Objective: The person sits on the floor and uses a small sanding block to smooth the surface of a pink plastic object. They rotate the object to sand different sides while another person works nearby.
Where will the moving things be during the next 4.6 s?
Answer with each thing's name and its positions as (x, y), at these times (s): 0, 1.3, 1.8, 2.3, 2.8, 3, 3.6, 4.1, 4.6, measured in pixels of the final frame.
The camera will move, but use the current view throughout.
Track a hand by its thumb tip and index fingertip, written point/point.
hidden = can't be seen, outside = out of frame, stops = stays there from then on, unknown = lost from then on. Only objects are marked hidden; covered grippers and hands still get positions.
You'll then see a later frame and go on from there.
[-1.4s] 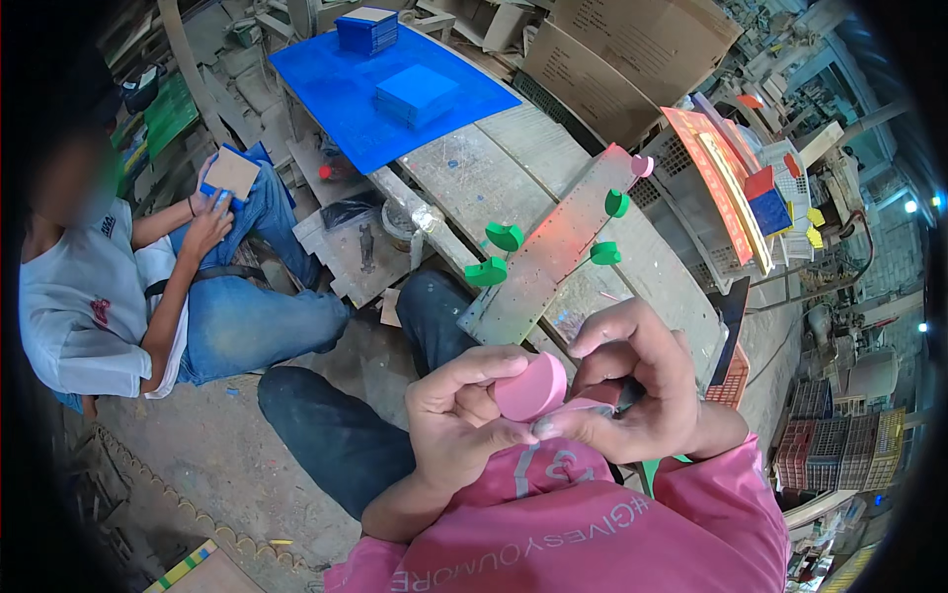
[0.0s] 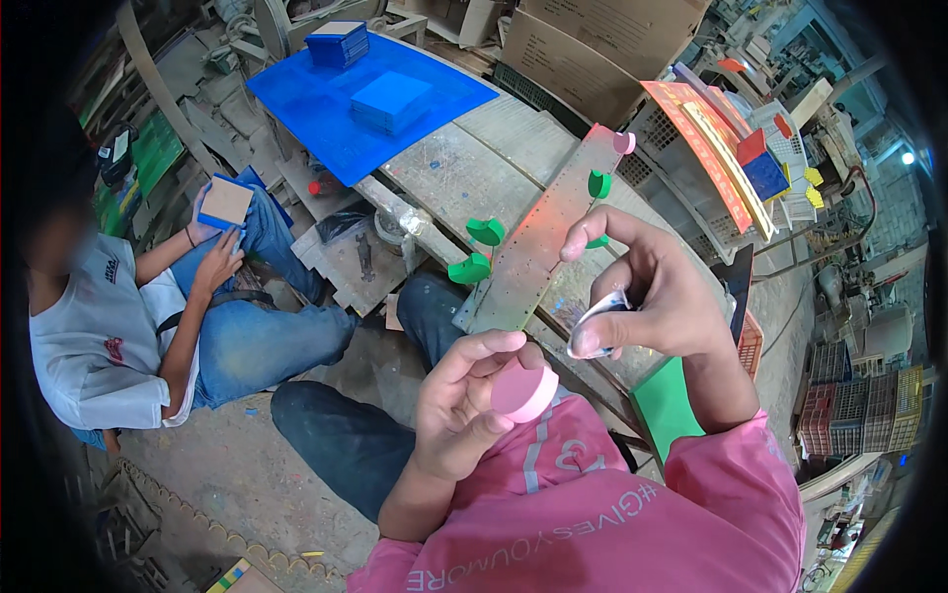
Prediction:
pink tulip-shaped piece: (524, 388) (533, 405) (520, 399) (529, 408) (523, 398) (525, 401) (526, 406) (521, 397) (525, 398)
folded sandpaper with white printed backing: (598, 317) (555, 285) (600, 393) (603, 329) (591, 357) (592, 316) (573, 282) (589, 387) (596, 388)
left hand: (506, 428)/(512, 335) (511, 437)/(530, 335) (513, 432)/(486, 322) (520, 441)/(498, 333) (527, 425)/(491, 321) (519, 436)/(492, 328) (513, 438)/(497, 326) (523, 431)/(485, 322) (523, 431)/(488, 322)
right hand: (569, 344)/(571, 250) (559, 392)/(522, 272) (568, 413)/(607, 386) (569, 362)/(615, 334) (561, 376)/(613, 354) (565, 369)/(591, 314) (549, 354)/(554, 278) (555, 407)/(597, 384) (562, 414)/(606, 396)

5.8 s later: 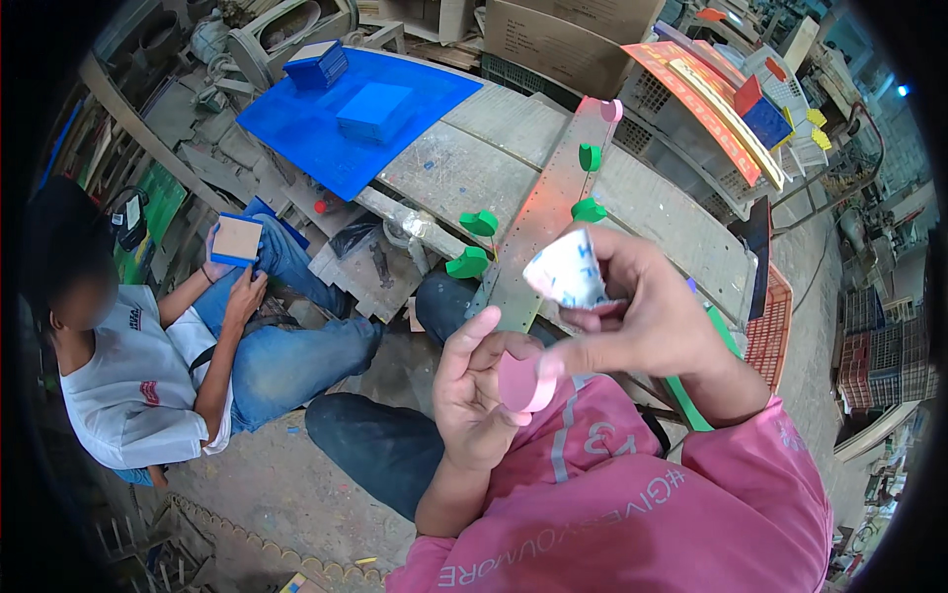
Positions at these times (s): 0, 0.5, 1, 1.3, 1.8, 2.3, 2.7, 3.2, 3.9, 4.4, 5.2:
pink tulip-shaped piece: (524, 381) (509, 366) (482, 359) (480, 362) (482, 357) (475, 352) (475, 352) (484, 361) (479, 339) (499, 338) (514, 369)
folded sandpaper with white printed backing: (569, 276) (575, 352) (538, 375) (541, 350) (540, 345) (535, 361) (534, 366) (545, 348) (567, 342) (582, 349) (599, 344)
left hand: (530, 413)/(477, 301) (521, 412)/(468, 321) (492, 393)/(433, 329) (505, 397)/(438, 337) (505, 392)/(443, 340) (489, 386)/(444, 337) (488, 389)/(442, 340) (504, 399)/(451, 345) (485, 373)/(450, 314) (481, 371)/(474, 299) (506, 388)/(493, 336)
right hand: (547, 365)/(546, 283) (536, 362)/(549, 361) (500, 376)/(518, 370) (504, 355)/(516, 354) (503, 347)/(514, 353) (499, 364)/(510, 366) (501, 367)/(509, 372) (511, 351)/(516, 358) (505, 404)/(532, 344) (498, 385)/(554, 343) (538, 399)/(568, 344)

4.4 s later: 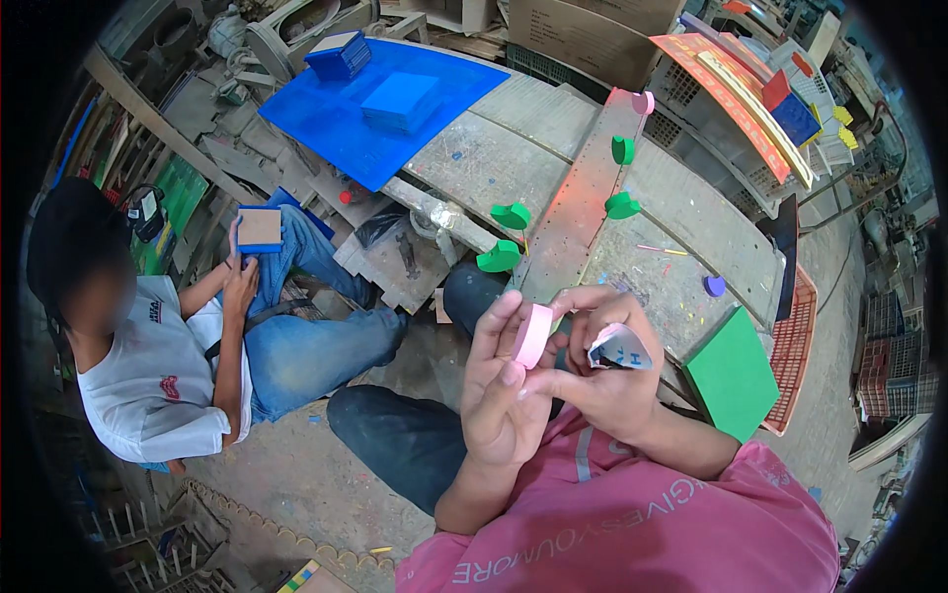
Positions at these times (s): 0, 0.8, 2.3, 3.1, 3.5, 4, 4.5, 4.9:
pink tulip-shaped piece: (532, 337) (546, 369) (529, 361) (526, 358) (521, 349) (521, 351) (526, 350) (515, 344)
folded sandpaper with white printed backing: (616, 350) (634, 345) (597, 381) (593, 356) (586, 372) (587, 355) (591, 347) (575, 371)
left hand: (513, 371)/(506, 294) (538, 388)/(526, 334) (557, 399)/(473, 330) (554, 390)/(473, 334) (547, 379)/(465, 325) (548, 384)/(469, 326) (551, 384)/(475, 325) (541, 379)/(464, 316)
right hand: (529, 385)/(588, 343) (570, 400)/(603, 345) (555, 380)/(581, 376) (551, 354)/(565, 366) (545, 368)/(557, 378) (546, 356)/(556, 368) (547, 344)/(563, 359) (538, 371)/(552, 381)

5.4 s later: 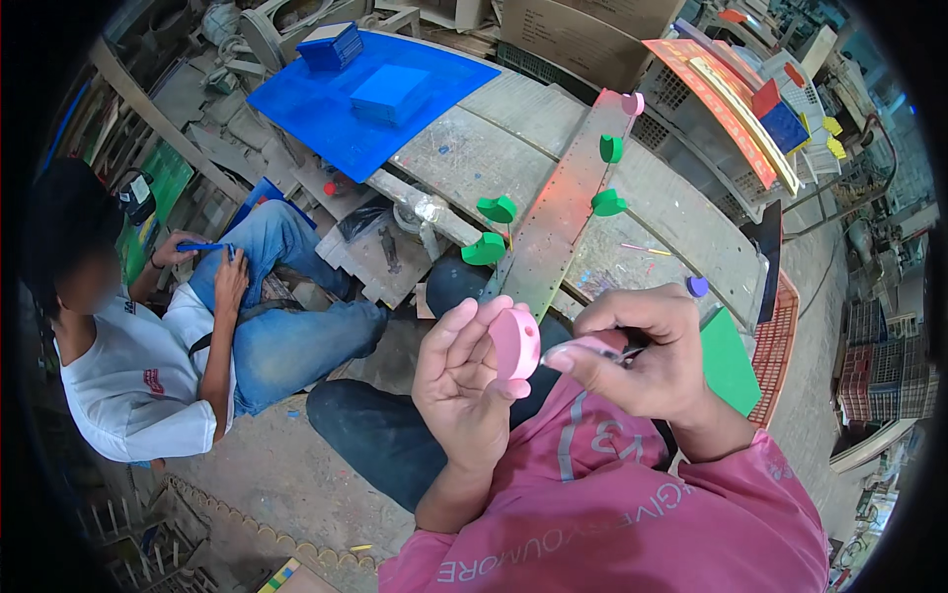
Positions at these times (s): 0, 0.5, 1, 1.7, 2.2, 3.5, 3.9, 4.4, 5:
pink tulip-shaped piece: (515, 342) (531, 351) (525, 346) (520, 345) (527, 353) hidden (533, 350) (533, 352) (553, 370)
folded sandpaper with white printed backing: (598, 347) (601, 331) (587, 353) (583, 364) (605, 324) (606, 327) (619, 343) (620, 330) (613, 348)
left hand: (526, 379)/(462, 301) (532, 384)/(488, 305) (531, 376)/(487, 305) (532, 375)/(490, 308) (533, 382)/(494, 314) unknown
right hand: (559, 355)/(587, 352) (569, 340)/(593, 349) (554, 355)/(585, 359) (552, 363)/(583, 364) (572, 338)/(604, 339) (577, 351)/(592, 283) (585, 342)/(607, 272) (587, 337)/(608, 263) (585, 369)/(566, 337)

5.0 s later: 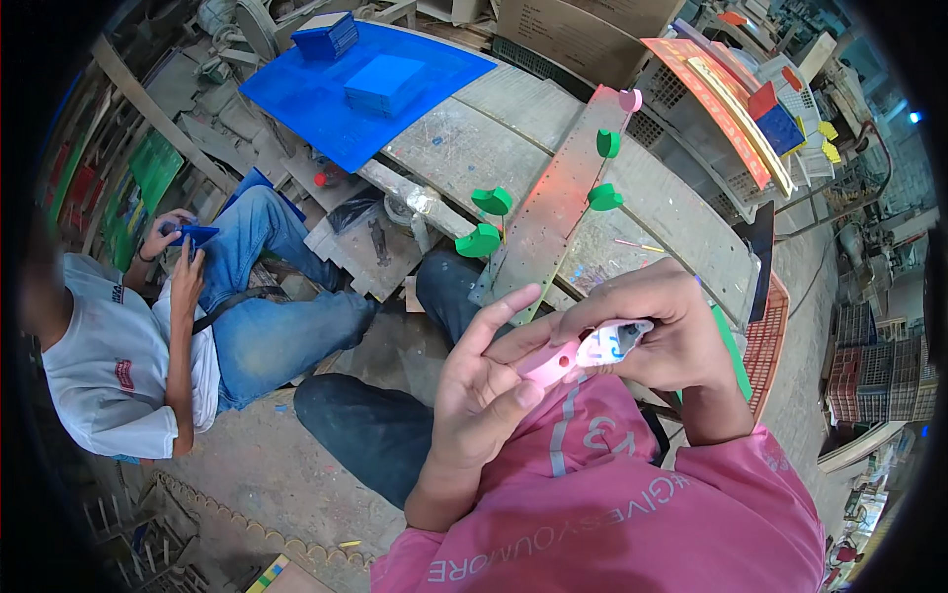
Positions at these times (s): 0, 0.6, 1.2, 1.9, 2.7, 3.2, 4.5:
pink tulip-shaped piece: (550, 365) (563, 363) (551, 347) (548, 345) (551, 348) (560, 370) (539, 354)
folded sandpaper with white printed backing: (612, 342) (612, 333) (626, 345) (618, 343) (605, 351) (605, 309) (604, 352)
left hand: (539, 385)/(529, 288) (551, 390)/(537, 284) (562, 388)/(511, 286) (557, 377)/(515, 290) (552, 381)/(511, 281) (566, 403)/(504, 287) (551, 399)/(521, 309)
right hand: (583, 363)/(565, 330) (588, 354)/(570, 329) (594, 362)/(598, 285) (575, 354)/(588, 242) (567, 367)/(574, 263) (584, 329)/(584, 235) (572, 378)/(577, 275)

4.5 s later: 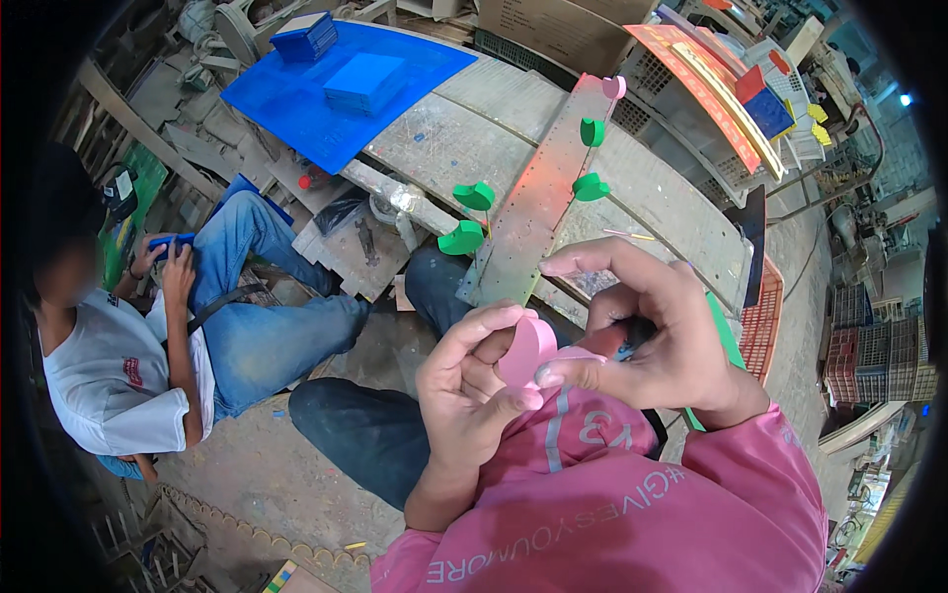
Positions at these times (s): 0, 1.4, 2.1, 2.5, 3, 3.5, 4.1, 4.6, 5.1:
pink tulip-shaped piece: (526, 353) (528, 346) (532, 362) (537, 363) (538, 373) (535, 377) (538, 395) (544, 387) (544, 388)
folded sandpaper with white printed backing: (592, 348) (587, 342) (596, 347) (610, 315) (610, 313) (616, 300) (600, 340) (605, 347) (601, 356)
left hand: (540, 398)/(506, 307) (539, 388)/(518, 312) (539, 402)/(511, 310) (539, 397)/(512, 305) (540, 411)/(513, 319) (533, 416)/(512, 319) (523, 415)/(542, 314) (540, 415)/(536, 308) (561, 434)/(525, 309)
right hand: (561, 376)/(561, 271) (553, 365)/(555, 276) (555, 379)/(553, 276) (576, 342)/(574, 234) (577, 340)/(585, 231) (572, 336)/(585, 228) (574, 389)/(539, 284) (579, 374)/(544, 275) (579, 383)/(603, 345)

